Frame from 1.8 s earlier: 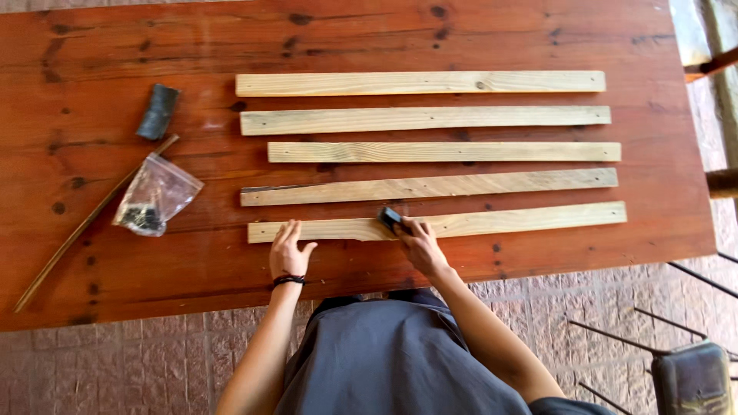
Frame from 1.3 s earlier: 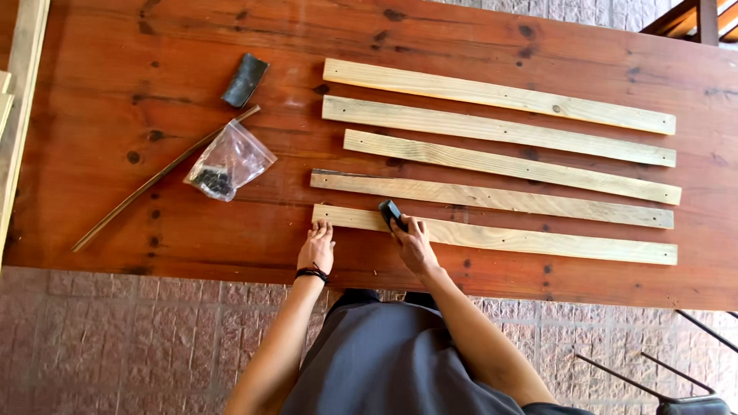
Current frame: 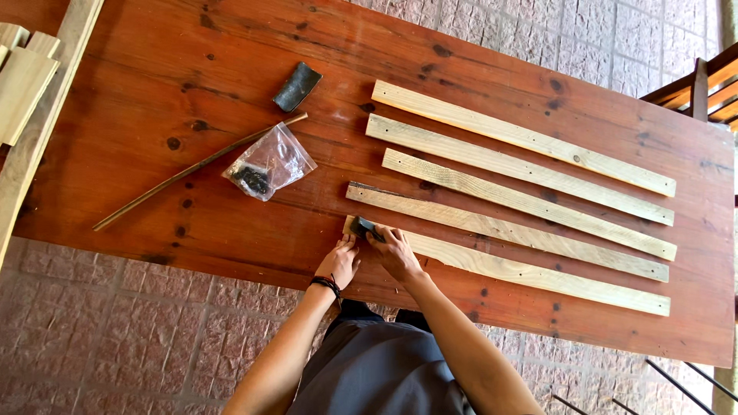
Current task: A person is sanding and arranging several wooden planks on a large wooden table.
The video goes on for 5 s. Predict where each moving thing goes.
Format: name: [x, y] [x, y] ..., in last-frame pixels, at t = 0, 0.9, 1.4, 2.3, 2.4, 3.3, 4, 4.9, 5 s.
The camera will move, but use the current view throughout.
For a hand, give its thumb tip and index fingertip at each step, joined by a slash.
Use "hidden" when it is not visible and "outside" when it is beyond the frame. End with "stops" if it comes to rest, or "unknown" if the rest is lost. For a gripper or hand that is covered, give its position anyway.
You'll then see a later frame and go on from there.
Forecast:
dark sandpaper piece: [364, 228] [395, 226] [412, 239] [453, 243] [451, 250] [489, 261] [515, 264] [531, 255] [524, 257]
pale plank with wavy grain: [513, 272] [517, 272] [517, 272] [537, 278] stops
left hand: [361, 260]/[358, 249] [357, 281]/[364, 273] [367, 281]/[374, 268] [425, 270]/[420, 247] [426, 269]/[421, 247] [433, 272]/[430, 250] [437, 277]/[435, 257] [443, 280]/[441, 259] [447, 279]/[444, 259]
right hand: [372, 246]/[367, 237] [401, 246]/[396, 236] [424, 258]/[414, 245] [461, 260]/[453, 253] [461, 265]/[453, 260] [499, 279]/[492, 275] [518, 286]/[512, 277] [533, 277]/[529, 264] [528, 276]/[520, 265]

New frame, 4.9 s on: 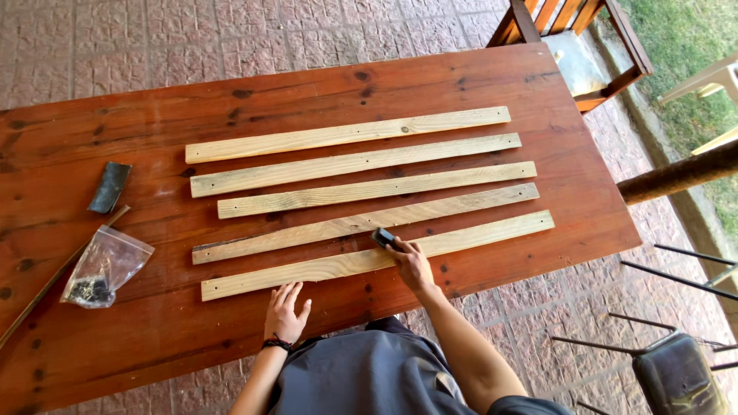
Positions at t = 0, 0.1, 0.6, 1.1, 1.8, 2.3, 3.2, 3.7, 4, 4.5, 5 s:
dark sandpaper piece: [384, 239] [377, 244] [409, 235] [407, 248] [418, 243] [415, 234] [419, 242] [453, 227] [430, 239] [476, 229] [453, 241]
pale plank with wavy grain: [384, 256] [385, 256] [387, 256] [384, 256] [384, 259] [385, 259] [369, 264] stops
left hand: [309, 301]/[302, 283] [312, 298]/[305, 281] [311, 296]/[305, 279] [317, 292]/[311, 276] [320, 291]/[313, 275] [333, 292]/[333, 274] [315, 300]/[318, 281] [312, 305]/[313, 285] stops
right hand: [394, 257]/[385, 247] [387, 259]/[376, 253] [413, 253]/[408, 244] [417, 268]/[406, 257] [423, 262]/[417, 252] [420, 253]/[414, 242] [422, 262]/[416, 251] [451, 246]/[449, 235] [431, 261]/[426, 249] [474, 246]/[471, 237] [454, 265]/[450, 252]

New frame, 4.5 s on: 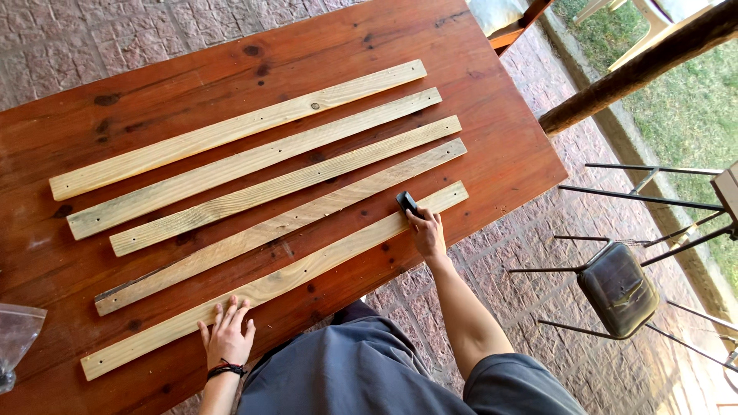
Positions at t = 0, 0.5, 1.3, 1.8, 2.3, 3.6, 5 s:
dark sandpaper piece: [407, 203] [384, 223] [407, 205] [445, 179] [450, 190] [470, 198] [470, 198]
pale plank with wavy grain: [301, 272] [302, 271] [300, 274] [300, 274] [300, 275] [289, 274] [75, 314]
left hand: [252, 323]/[248, 301] [249, 322]/[249, 301] [248, 321]/[248, 299] [247, 319]/[249, 300] [249, 321]/[248, 300] [264, 298]/[257, 267] [82, 364]/[21, 370]
right hand: [409, 219]/[405, 210] [392, 244]/[386, 232] [416, 223]/[407, 212] [444, 192]/[443, 183] [453, 205]/[450, 195] [451, 247]/[455, 237] [61, 264]/[37, 278]

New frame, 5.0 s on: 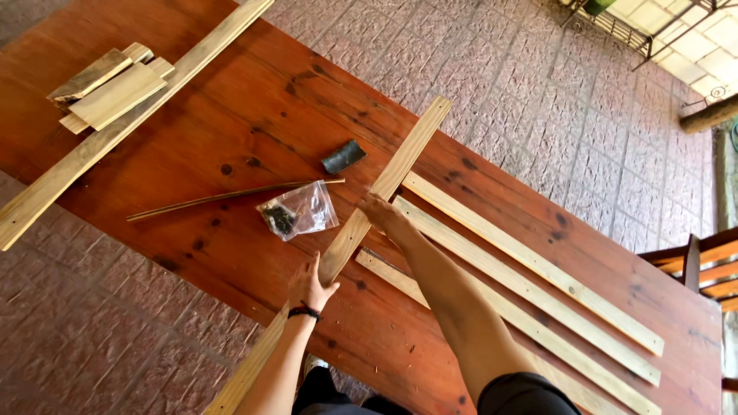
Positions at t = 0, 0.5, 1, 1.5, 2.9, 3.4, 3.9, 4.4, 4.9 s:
dark sandpaper piece: outside outside outside outside outside outside outside outside [577, 386]
pale plank with wavy grain: [344, 246] [344, 236] [345, 231] [336, 225] stops
wooden plank with dark-edged end: [490, 340] [490, 340] [490, 340] [490, 340] [501, 401] [490, 399] [480, 397] [462, 388] [466, 384]
left hand: [336, 284]/[316, 252] [328, 277]/[318, 251] [328, 272]/[321, 247] [406, 301]/[412, 278] [381, 337]/[396, 316] unknown
right hand: [369, 216]/[356, 210] [372, 209]/[357, 204] [378, 231]/[363, 202] outside/[495, 410] outside/[542, 409] outside outside outside outside/[602, 381]

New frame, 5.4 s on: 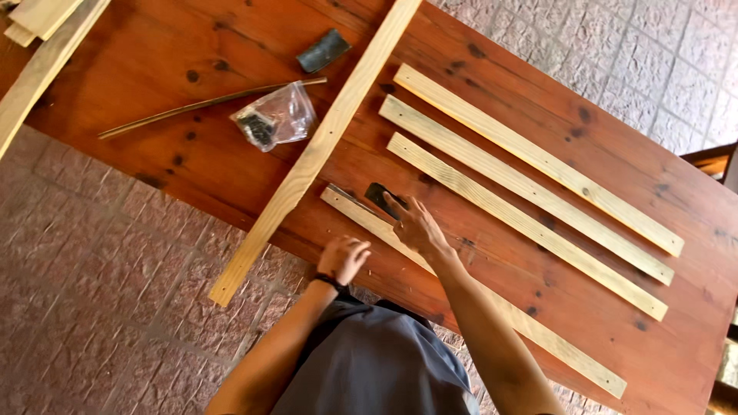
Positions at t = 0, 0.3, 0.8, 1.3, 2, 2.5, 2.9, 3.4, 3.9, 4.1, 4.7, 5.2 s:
dark sandpaper piece: [382, 199] [345, 194] [335, 195] [338, 200] [330, 200] [333, 202] [328, 199] [327, 198] [333, 202] [334, 204] [340, 207] [340, 209]
wooden plank with dark-edged end: [475, 290] [475, 290] [465, 286] [460, 285] [458, 284] [460, 284] [456, 286] [451, 282] [458, 286] [459, 289] [464, 289] [466, 293]
left hand: [369, 252]/[368, 246] [333, 241]/[334, 225] [385, 271]/[387, 254] [377, 270]/[377, 252] [370, 261]/[377, 252] [370, 260]/[375, 254] [371, 275]/[373, 259] [322, 234]/[319, 218] [320, 233]/[318, 211] [323, 232]/[322, 209] stops
right hand: [398, 225]/[383, 195] [359, 216]/[341, 193] [335, 208]/[327, 192] [340, 216]/[330, 203] [328, 212]/[318, 202] [334, 217]/[326, 205] [327, 212]/[319, 202] [324, 212]/[318, 202] [335, 218]/[331, 211] [342, 224]/[337, 215] [349, 229]/[343, 219] [352, 230]/[345, 221]

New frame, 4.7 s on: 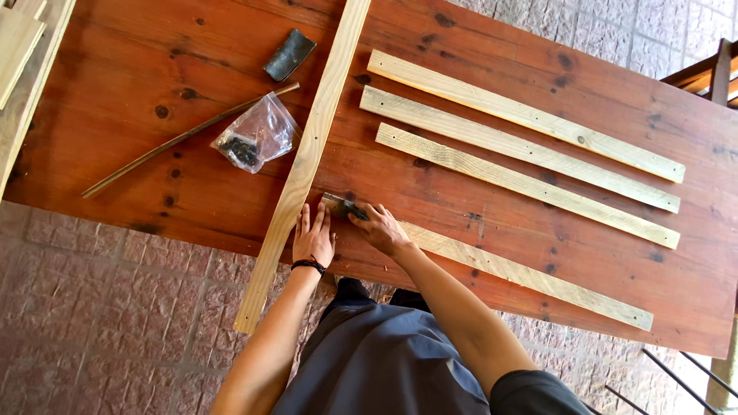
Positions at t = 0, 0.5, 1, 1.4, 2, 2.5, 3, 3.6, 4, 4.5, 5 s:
dark sandpaper piece: [345, 207] [347, 210] [349, 211] [382, 223] [390, 228] [395, 229] [395, 229] [402, 233] [400, 231] [414, 237] [420, 240]
right hand: [360, 229]/[351, 219] [362, 228]/[354, 220] [367, 228]/[359, 223] [385, 240]/[379, 231] [394, 245]/[388, 238] [403, 247]/[393, 237] [405, 246]/[395, 240] [415, 251]/[405, 237] [414, 250]/[403, 241] [427, 256]/[418, 251] [436, 259]/[427, 255]

